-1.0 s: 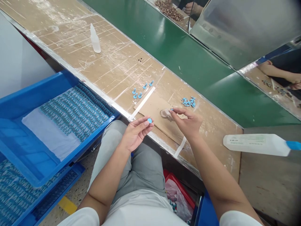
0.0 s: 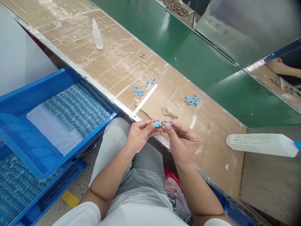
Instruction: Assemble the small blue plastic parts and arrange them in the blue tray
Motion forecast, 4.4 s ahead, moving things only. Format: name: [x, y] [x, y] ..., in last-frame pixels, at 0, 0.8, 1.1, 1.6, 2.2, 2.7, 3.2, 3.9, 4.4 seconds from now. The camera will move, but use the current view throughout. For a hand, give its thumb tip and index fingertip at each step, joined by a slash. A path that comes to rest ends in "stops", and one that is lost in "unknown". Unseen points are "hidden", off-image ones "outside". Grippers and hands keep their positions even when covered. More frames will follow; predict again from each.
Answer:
round blue plastic base: [157, 124] [157, 125] [157, 127] [168, 137] [196, 155] [201, 177] [196, 193] [191, 192] [176, 173]
small blue plastic figure: [166, 124] [164, 125] [164, 127] [176, 139] [206, 156] [216, 176] [212, 190] [209, 191] [190, 171]
left hand: [156, 124]/[158, 120] [157, 125]/[158, 121] [158, 128]/[158, 123] [169, 141]/[168, 134] [198, 162]/[195, 152] [200, 184]/[200, 173] [197, 199]/[183, 177] [193, 193]/[179, 175] [180, 177]/[172, 162]
right hand: [166, 127]/[171, 123] [163, 129]/[169, 125] [162, 131]/[168, 124] [171, 141]/[180, 130] [195, 155]/[206, 141] [202, 178]/[219, 162] [200, 201]/[203, 179] [194, 191]/[197, 167] [187, 179]/[190, 167]

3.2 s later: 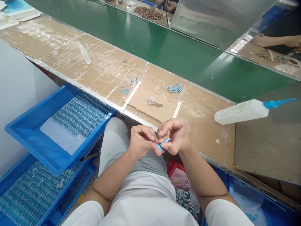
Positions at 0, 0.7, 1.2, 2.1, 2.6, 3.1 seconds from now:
round blue plastic base: [159, 147] [157, 148] [147, 138] [150, 147] [149, 148] [148, 129]
small blue plastic figure: [166, 141] [165, 142] [152, 132] [152, 137] [151, 138] [156, 128]
left hand: [158, 149]/[152, 140] [155, 146]/[151, 141] [146, 138]/[148, 134] [151, 150]/[142, 127] [149, 148]/[137, 123] [147, 135]/[138, 122]
right hand: [159, 149]/[160, 135] [156, 145]/[156, 128] [151, 139]/[151, 129] [149, 143]/[149, 133] [149, 144]/[148, 133] [152, 132]/[159, 122]

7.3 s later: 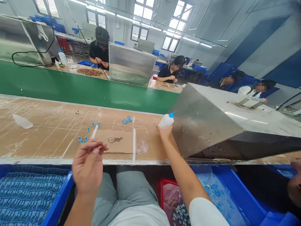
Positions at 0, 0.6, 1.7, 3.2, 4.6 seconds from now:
large white glue bottle with blue nozzle: hidden [150, 133] [137, 138] [133, 137] [135, 133]
left hand: [98, 150]/[94, 145] [145, 143]/[140, 129] [135, 138]/[133, 139] [126, 138]/[130, 143] [134, 140]/[131, 137]

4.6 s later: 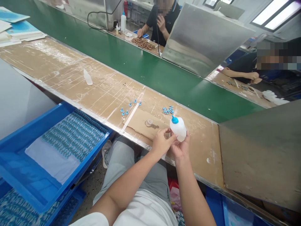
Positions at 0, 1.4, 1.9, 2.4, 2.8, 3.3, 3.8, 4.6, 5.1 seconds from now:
large white glue bottle with blue nozzle: [178, 128] [208, 130] stops
left hand: [178, 136]/[172, 130] [178, 167]/[183, 154] [186, 179]/[191, 170] [172, 187]/[177, 185] [181, 207]/[188, 202] [168, 201]/[177, 210] [166, 207]/[171, 210] [124, 162]/[134, 157] [105, 164]/[104, 169]
right hand: [187, 131]/[181, 127] [238, 182]/[224, 146] [216, 182]/[194, 146] [221, 214]/[204, 154] [191, 213]/[229, 191] [182, 209]/[227, 205] [178, 211]/[220, 216] [170, 148]/[174, 138] [143, 106]/[145, 101]

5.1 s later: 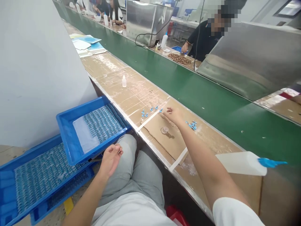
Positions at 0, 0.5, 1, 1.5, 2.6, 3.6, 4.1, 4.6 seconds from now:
bunch of assembled blue plastic pieces: [149, 112] [149, 112] [148, 112] [147, 111] [143, 111] [141, 109] [140, 107] [139, 104]
left hand: [119, 146]/[117, 151] [108, 152]/[111, 154] [114, 148]/[117, 152] [112, 147]/[115, 151] [110, 149]/[113, 153] [112, 150]/[114, 154] stops
right hand: [163, 113]/[167, 109] [157, 110]/[158, 106] [150, 116]/[155, 106] [149, 117]/[151, 106] [141, 111]/[147, 107] [142, 108]/[147, 107] [145, 105]/[148, 108] [139, 98]/[139, 104]

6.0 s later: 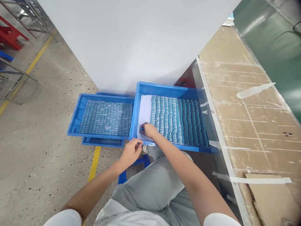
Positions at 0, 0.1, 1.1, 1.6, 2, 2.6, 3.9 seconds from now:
bunch of assembled blue plastic pieces: [142, 129] [143, 129] [148, 130] [150, 130] hidden hidden hidden
left hand: [141, 146]/[144, 145] [138, 139]/[141, 136] [147, 131]/[145, 128] [150, 133]/[149, 128] [149, 130]/[149, 128] [150, 128]/[150, 125] [152, 127]/[150, 123]
right hand: [141, 132]/[141, 128] [144, 135]/[143, 128] [149, 132]/[149, 132] [176, 130]/[174, 129] [179, 139]/[177, 138] [176, 138]/[174, 137] [175, 139]/[174, 138]

